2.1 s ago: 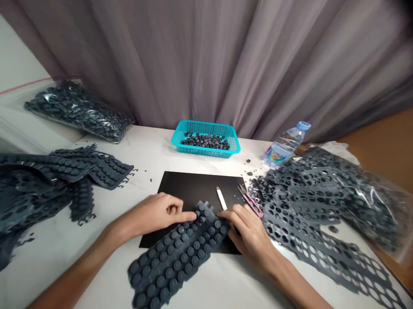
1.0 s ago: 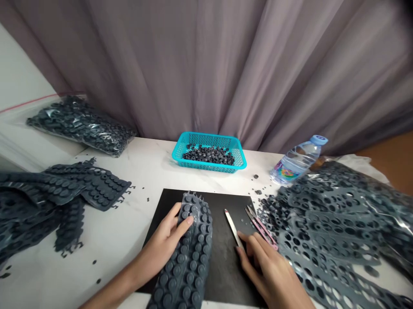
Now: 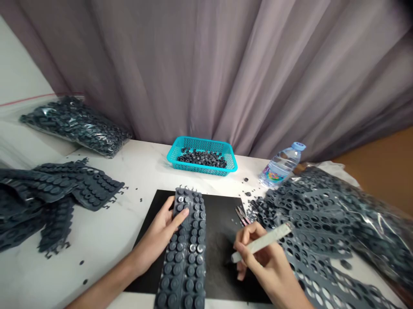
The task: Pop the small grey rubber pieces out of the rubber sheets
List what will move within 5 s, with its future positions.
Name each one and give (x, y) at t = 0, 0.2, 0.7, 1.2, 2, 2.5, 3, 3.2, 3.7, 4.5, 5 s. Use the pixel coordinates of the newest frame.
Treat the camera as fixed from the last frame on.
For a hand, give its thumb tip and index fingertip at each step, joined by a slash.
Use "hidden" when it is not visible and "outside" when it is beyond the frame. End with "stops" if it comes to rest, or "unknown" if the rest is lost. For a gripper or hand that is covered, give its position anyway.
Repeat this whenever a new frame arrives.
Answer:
grey rubber sheet with round studs: (185, 249) (187, 249) (185, 255) (189, 252) (194, 254) (194, 254) (199, 258) (199, 257) (200, 251) (201, 246) (201, 245)
slim white craft knife: (262, 242) (263, 251) outside (250, 306) (300, 282) (363, 245) (319, 234) (339, 257) (274, 293) (265, 291) (262, 291)
long grey rubber sheet with empty holes: (326, 285) (326, 285) (326, 285) (326, 285) (356, 304) (344, 275) (320, 267) stops
left hand: (190, 210)/(190, 200) (195, 221)/(190, 203) (195, 225)/(189, 202) (201, 205)/(191, 183) (210, 247)/(211, 212) (212, 249)/(214, 215) (208, 244)/(213, 218) (210, 257)/(214, 220) (218, 262)/(217, 219) (211, 253)/(211, 241) (212, 254)/(212, 242)
right hand: (241, 242)/(243, 244) (239, 242)/(226, 241) (220, 272)/(211, 269) (222, 263)/(216, 254) (288, 259)/(295, 263) (348, 209)/(348, 213) (312, 203)/(312, 206) (311, 212)/(298, 201) (234, 260)/(230, 255) (228, 262)/(224, 258) (225, 260)/(223, 258)

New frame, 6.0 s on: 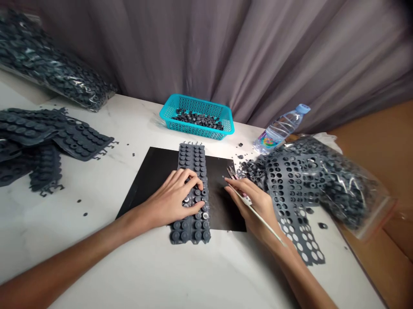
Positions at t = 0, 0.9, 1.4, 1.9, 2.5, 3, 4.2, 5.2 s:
slim white craft knife: (256, 213) (249, 230) (242, 230) (241, 246) (246, 231) (241, 234) (251, 228) (242, 240)
left hand: (199, 201)/(199, 191) (198, 201)/(199, 194) (199, 201)/(200, 193) (199, 201)/(199, 193) (199, 201)/(199, 192) (199, 201)/(200, 192) (202, 193)/(200, 191) (199, 204)/(202, 195)
right hand: (233, 187)/(228, 179) (217, 210)/(215, 207) (213, 210)/(210, 209) (212, 204)/(206, 197) (215, 210)/(213, 208) (210, 209)/(207, 203) (221, 205)/(220, 202) (210, 207)/(206, 199)

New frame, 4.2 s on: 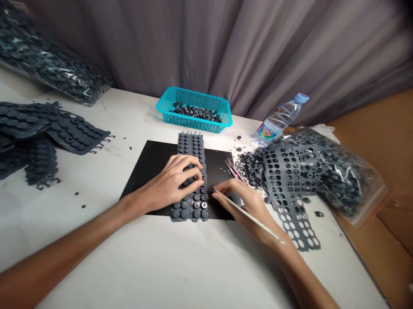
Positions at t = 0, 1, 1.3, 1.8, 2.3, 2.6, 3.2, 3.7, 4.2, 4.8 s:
slim white craft knife: (248, 215) (240, 228) (240, 229) (241, 223) (240, 226) (238, 231) (300, 190) (260, 202) (247, 215) (244, 222)
left hand: (201, 184)/(199, 182) (197, 195)/(201, 186) (198, 196)/(200, 186) (198, 196)/(200, 187) (198, 196)/(200, 186) (199, 196)/(200, 186) (201, 198)/(200, 187) (199, 197)/(201, 188) (201, 198)/(203, 191) (201, 198)/(202, 192)
right hand: (219, 195)/(218, 192) (208, 197)/(204, 190) (209, 198)/(205, 189) (209, 201)/(209, 198) (208, 198)/(204, 190) (208, 196)/(206, 189) (286, 171)/(288, 165) (235, 185)/(236, 185) (218, 204)/(215, 199) (215, 207)/(212, 203)

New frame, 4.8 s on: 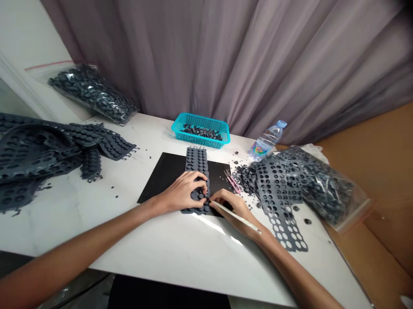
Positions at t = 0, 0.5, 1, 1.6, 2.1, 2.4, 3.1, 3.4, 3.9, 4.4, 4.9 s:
slim white craft knife: (236, 216) (234, 233) (236, 222) (233, 220) (234, 231) (233, 234) (262, 208) (240, 223) (241, 225) (239, 226) (238, 238)
right hand: (214, 204)/(212, 202) (212, 206)/(205, 196) (215, 207)/(210, 202) (211, 206)/(209, 203) (212, 205)/(204, 194) (211, 204)/(205, 194) (245, 189)/(250, 177) (217, 208)/(217, 207) (216, 210)/(216, 207) (215, 209)/(213, 205) (214, 209)/(209, 201)

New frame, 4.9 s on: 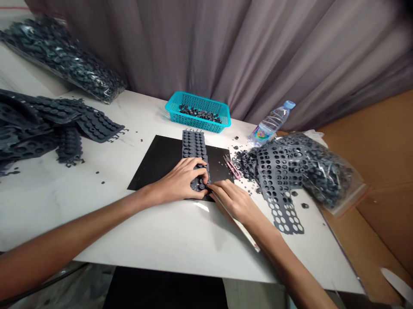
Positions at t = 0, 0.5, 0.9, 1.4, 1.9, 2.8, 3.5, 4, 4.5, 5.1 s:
slim white craft knife: (238, 224) (275, 191) (253, 210) (238, 217) (239, 218) (236, 226) (246, 215) (246, 216) stops
right hand: (213, 195)/(208, 186) (265, 172)/(263, 164) (226, 189)/(224, 187) (212, 197)/(211, 195) (210, 201)/(209, 197) (217, 189)/(216, 182) (219, 200)/(218, 199) (217, 200)/(216, 196) (216, 199)/(211, 193) (218, 200)/(216, 199)

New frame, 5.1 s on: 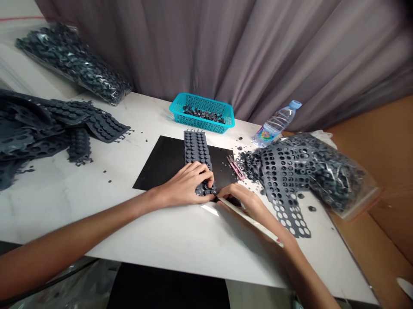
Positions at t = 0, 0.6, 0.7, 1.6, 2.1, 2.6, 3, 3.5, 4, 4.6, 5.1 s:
slim white craft knife: (250, 221) (247, 226) (247, 227) (254, 217) (250, 222) (248, 225) (246, 227) (252, 221) (258, 214) (252, 221) (249, 225)
right hand: (221, 201)/(219, 199) (220, 201)/(212, 193) (220, 201)/(213, 192) (227, 196)/(222, 189) (222, 203)/(219, 199) (221, 200)/(211, 193) (216, 198)/(213, 192) (223, 190)/(220, 184) (226, 197)/(224, 194) (224, 202)/(221, 201) (223, 200)/(214, 193)

